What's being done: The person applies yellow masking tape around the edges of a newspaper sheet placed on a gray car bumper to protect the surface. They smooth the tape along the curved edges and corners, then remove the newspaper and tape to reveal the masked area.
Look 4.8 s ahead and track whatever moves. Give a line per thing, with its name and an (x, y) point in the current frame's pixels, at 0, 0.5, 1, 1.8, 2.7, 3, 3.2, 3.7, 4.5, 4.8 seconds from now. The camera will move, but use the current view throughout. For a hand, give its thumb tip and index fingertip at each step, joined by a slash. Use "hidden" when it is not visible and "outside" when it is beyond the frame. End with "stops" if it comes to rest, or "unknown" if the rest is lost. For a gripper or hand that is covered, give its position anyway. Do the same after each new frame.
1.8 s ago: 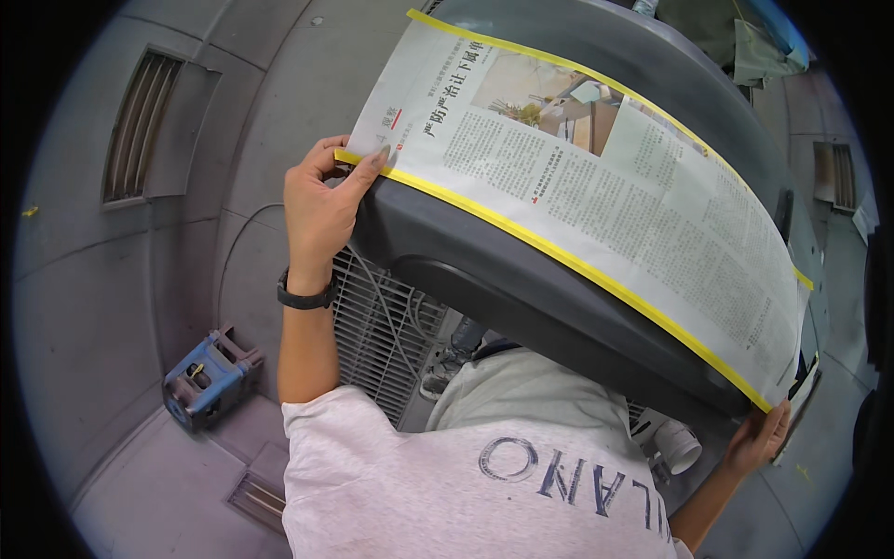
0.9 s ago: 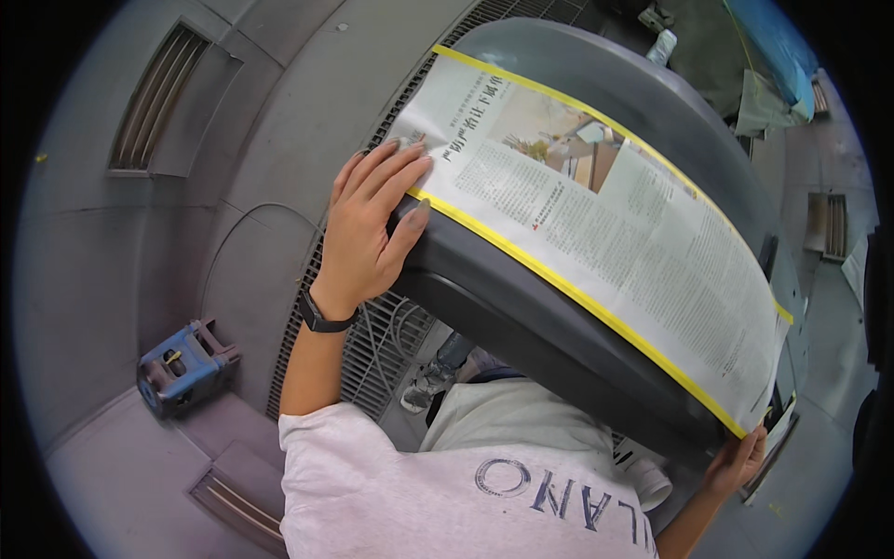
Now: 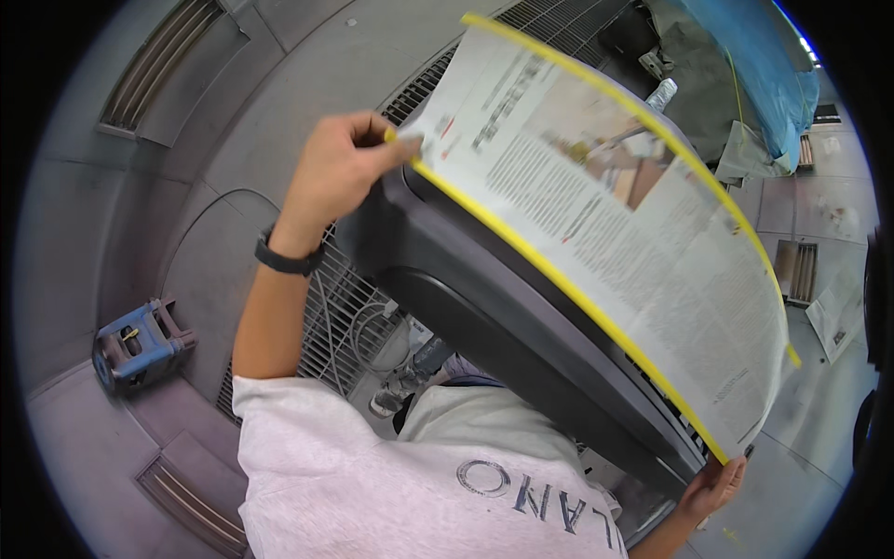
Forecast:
newspaper sheet edged with yellow tape: (636, 231) (607, 244) (597, 247) (597, 251) (592, 242) (596, 232) (590, 231) (582, 235) (587, 260) (592, 265)
yellow masking tape roll: hidden hidden hidden hidden hidden hidden (743, 435) (730, 439) (715, 439) (719, 444)
left hand: (419, 142)/(399, 153) (409, 161)/(392, 172) (393, 160)/(382, 155) (374, 193)/(412, 182) (385, 212)/(436, 199) (373, 232)/(432, 201) (392, 261)/(433, 206) (421, 282)/(446, 223) (478, 345)/(496, 280) (480, 344)/(500, 284)
right hand: (734, 467)/(734, 452) (724, 461)/(721, 448) (717, 477)/(713, 467) (729, 506)/(724, 496) (743, 472)/(742, 458) (745, 457)/(744, 443) (730, 457)/(727, 449) (715, 455)/(711, 455) (688, 448)/(690, 457) (692, 454)/(694, 463)

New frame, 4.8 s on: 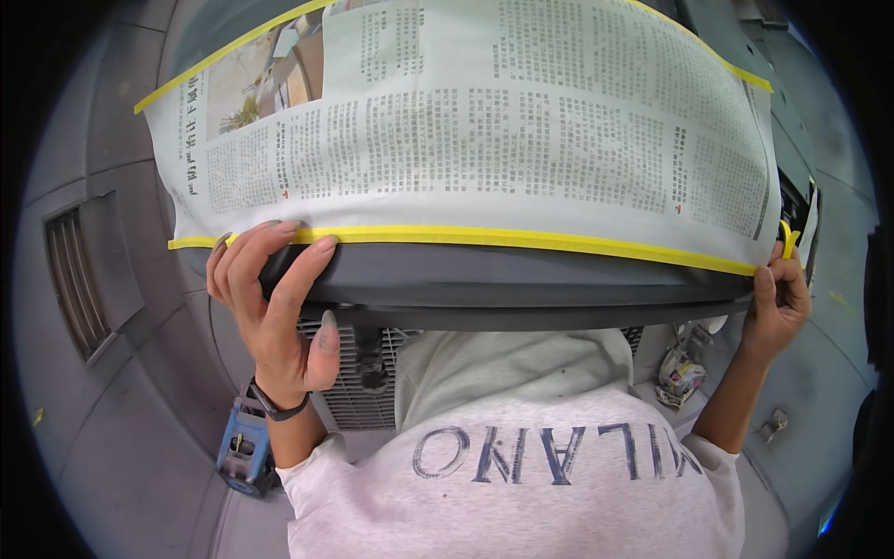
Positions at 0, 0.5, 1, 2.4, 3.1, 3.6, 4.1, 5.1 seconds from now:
newspaper sheet edged with yellow tape: (416, 119) (449, 99) (483, 99) (561, 102) (618, 96) (637, 99) (623, 111) (431, 77)
yellow masking tape roll: (788, 239) (772, 233) (769, 232) (762, 228) (750, 218) (744, 213) (777, 239) (790, 224)
left hand: (336, 326)/(321, 243) (376, 335)/(361, 243) (452, 337)/(436, 239) (519, 336)/(507, 244) (623, 346)/(614, 252) (670, 345)/(668, 254) (685, 332)/(711, 269) (205, 244)/(217, 221)
right hand: (758, 265)/(765, 276) (732, 254)/(745, 267) (723, 248)/(739, 259) (717, 251)/(737, 264) (713, 252)/(730, 264) (707, 250)/(728, 261) (737, 247)/(754, 246) (760, 219)/(763, 223)

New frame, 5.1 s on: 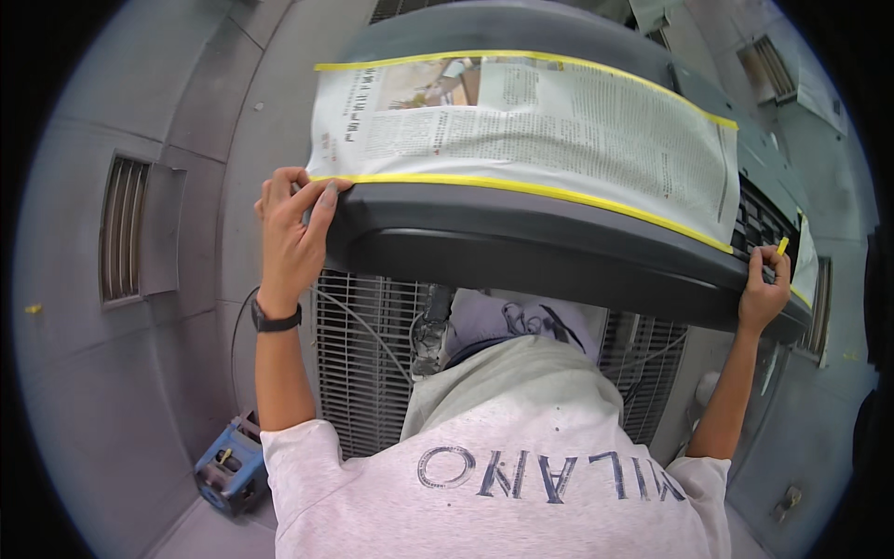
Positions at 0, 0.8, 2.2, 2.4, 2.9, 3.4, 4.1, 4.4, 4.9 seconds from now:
newspaper sheet edged with yellow tape: (531, 123) (538, 110) (461, 128) (463, 134) (461, 126) (449, 118) (454, 121) (448, 119) (445, 119)
yellow masking tape roll: (782, 247) (779, 234) (437, 183) (437, 187) (435, 193) (450, 182) (432, 182) (418, 179) (415, 183)
left hand: (333, 189)/(343, 181) (326, 200)/(317, 170) (335, 168)/(328, 174) (334, 182)/(335, 178) (340, 184)/(344, 167) (331, 181)/(338, 161) (333, 184)/(338, 160) (334, 181)/(337, 156) (338, 173)/(338, 148)
right hand: (757, 250)/(761, 253) (755, 229)/(759, 229) (386, 232)/(373, 196) (387, 237)/(372, 197) (386, 242)/(371, 204) (409, 236)/(390, 196) (390, 235)/(370, 199) (377, 232)/(359, 200) (378, 238)/(355, 199)

